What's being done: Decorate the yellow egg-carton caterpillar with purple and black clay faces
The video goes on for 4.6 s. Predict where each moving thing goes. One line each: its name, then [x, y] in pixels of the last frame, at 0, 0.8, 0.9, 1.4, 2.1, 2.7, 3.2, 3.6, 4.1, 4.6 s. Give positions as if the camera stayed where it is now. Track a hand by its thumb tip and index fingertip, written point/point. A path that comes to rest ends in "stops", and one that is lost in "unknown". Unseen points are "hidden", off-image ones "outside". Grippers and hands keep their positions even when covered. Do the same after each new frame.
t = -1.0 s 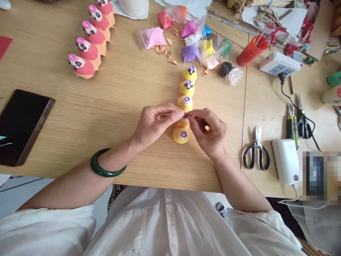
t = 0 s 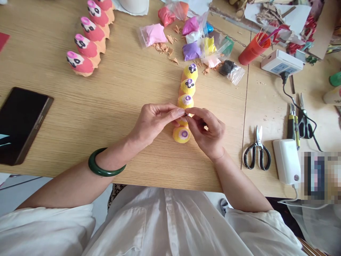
small black clay piece: [186, 113] [185, 114] [185, 113] [188, 114] [187, 113] [192, 113] [189, 114] [189, 115] [188, 116] [193, 111]
left hand: [189, 109]/[186, 117] [187, 107]/[185, 117] [187, 107]/[185, 117] [190, 113]/[188, 114] [190, 111]/[187, 119] [190, 119]/[191, 108] [187, 116]/[188, 115] [185, 115]/[192, 110] [185, 115]/[192, 114] [185, 111]/[183, 111]
right hand: [187, 118]/[184, 113] [187, 117]/[184, 115] [188, 118]/[184, 115] [190, 115]/[187, 116] [188, 116]/[187, 116] [194, 107]/[190, 120] [192, 107]/[191, 127] [190, 109]/[189, 119] [188, 111]/[189, 120] [202, 103]/[193, 114]

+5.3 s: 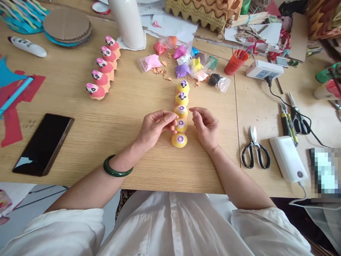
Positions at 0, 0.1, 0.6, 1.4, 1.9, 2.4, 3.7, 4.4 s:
left hand: [178, 114]/[176, 120] [179, 115]/[177, 122] [184, 110]/[183, 121] [186, 120]/[191, 114] [190, 122]/[191, 119] [187, 120]/[188, 123] [187, 121]/[192, 117] [190, 123]/[195, 112]
right hand: [192, 111]/[187, 113] [184, 118]/[180, 115] [190, 111]/[190, 117] [195, 111]/[193, 123] [192, 113]/[191, 127] [194, 111]/[190, 128] [191, 114]/[188, 127] [192, 115]/[188, 125]

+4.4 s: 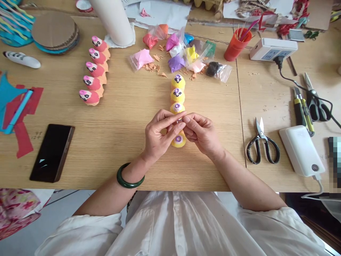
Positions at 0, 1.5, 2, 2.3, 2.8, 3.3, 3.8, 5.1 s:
left hand: [184, 123]/[189, 111] [171, 116]/[180, 111] [179, 119]/[183, 117] [180, 119]/[182, 118] [180, 118]/[182, 115] [178, 116]/[181, 114] [181, 118]/[182, 117] [180, 118]/[183, 117]
right hand: [183, 115]/[183, 125] [182, 115]/[184, 124] [184, 112]/[184, 125] [181, 117]/[183, 122] [182, 115]/[186, 122] [181, 117]/[183, 118] [180, 116]/[182, 122] [182, 114]/[185, 124]

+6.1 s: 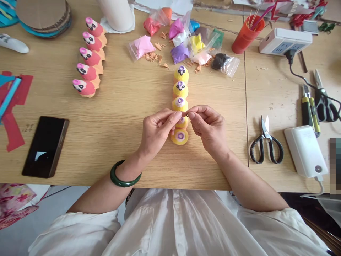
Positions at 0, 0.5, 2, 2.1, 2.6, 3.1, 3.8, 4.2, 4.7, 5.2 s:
small black clay piece: [185, 114] [185, 115] [184, 115] [185, 115] [186, 115] [185, 115] [184, 115] [187, 106] [184, 105] [183, 104]
left hand: [184, 112]/[185, 120] [189, 117]/[186, 120] [187, 117]/[185, 120] [188, 118]/[186, 119] [190, 118]/[186, 119] [188, 115]/[184, 119] [188, 114]/[184, 118] [173, 103]/[174, 97] [181, 108]/[181, 93] [182, 109]/[181, 95]
right hand: [187, 111]/[188, 114] [186, 112]/[187, 116] [186, 110]/[187, 116] [186, 110]/[187, 116] [186, 111]/[187, 115] [188, 110]/[186, 113] [186, 113]/[187, 117] [186, 102]/[189, 109] [181, 100]/[186, 107] [182, 100]/[186, 106]

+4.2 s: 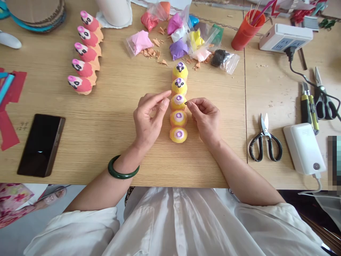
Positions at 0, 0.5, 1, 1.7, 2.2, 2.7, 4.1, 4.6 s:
small black clay piece: hidden hidden hidden hidden hidden hidden [197, 115] [180, 111]
left hand: [171, 100]/[173, 93] [180, 105]/[180, 90] [180, 106]/[180, 92] [180, 106]/[180, 93] [178, 106]/[178, 92] [177, 108]/[178, 92] [189, 121]/[192, 114] [177, 108]/[182, 109]
right hand: [185, 98]/[189, 106] [180, 97]/[185, 104] [181, 96]/[185, 104] [181, 96]/[185, 103] [192, 111]/[185, 102] [190, 114]/[182, 99] [214, 92]/[180, 79] [183, 120]/[178, 110]

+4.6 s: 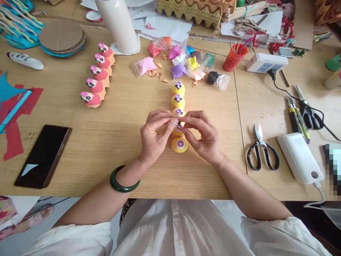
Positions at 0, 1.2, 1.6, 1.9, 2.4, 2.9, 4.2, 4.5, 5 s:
small black clay piece: [180, 122] [183, 124] [184, 125] [184, 124] [185, 125] [184, 124] [191, 119] [191, 118] hidden
left hand: [177, 120]/[181, 120] [183, 122]/[182, 125] [182, 124]/[186, 118] [182, 125]/[187, 120] [181, 125]/[187, 122] [182, 126]/[186, 121] [182, 122]/[181, 122] [184, 125]/[180, 126] [182, 127]/[185, 121]
right hand: [183, 130]/[178, 121] [184, 128]/[181, 125] [183, 125]/[185, 124] [182, 125]/[183, 126] [184, 123]/[184, 130] [183, 123]/[184, 129] [190, 116]/[191, 115] [190, 115]/[190, 116] [184, 124]/[178, 125]

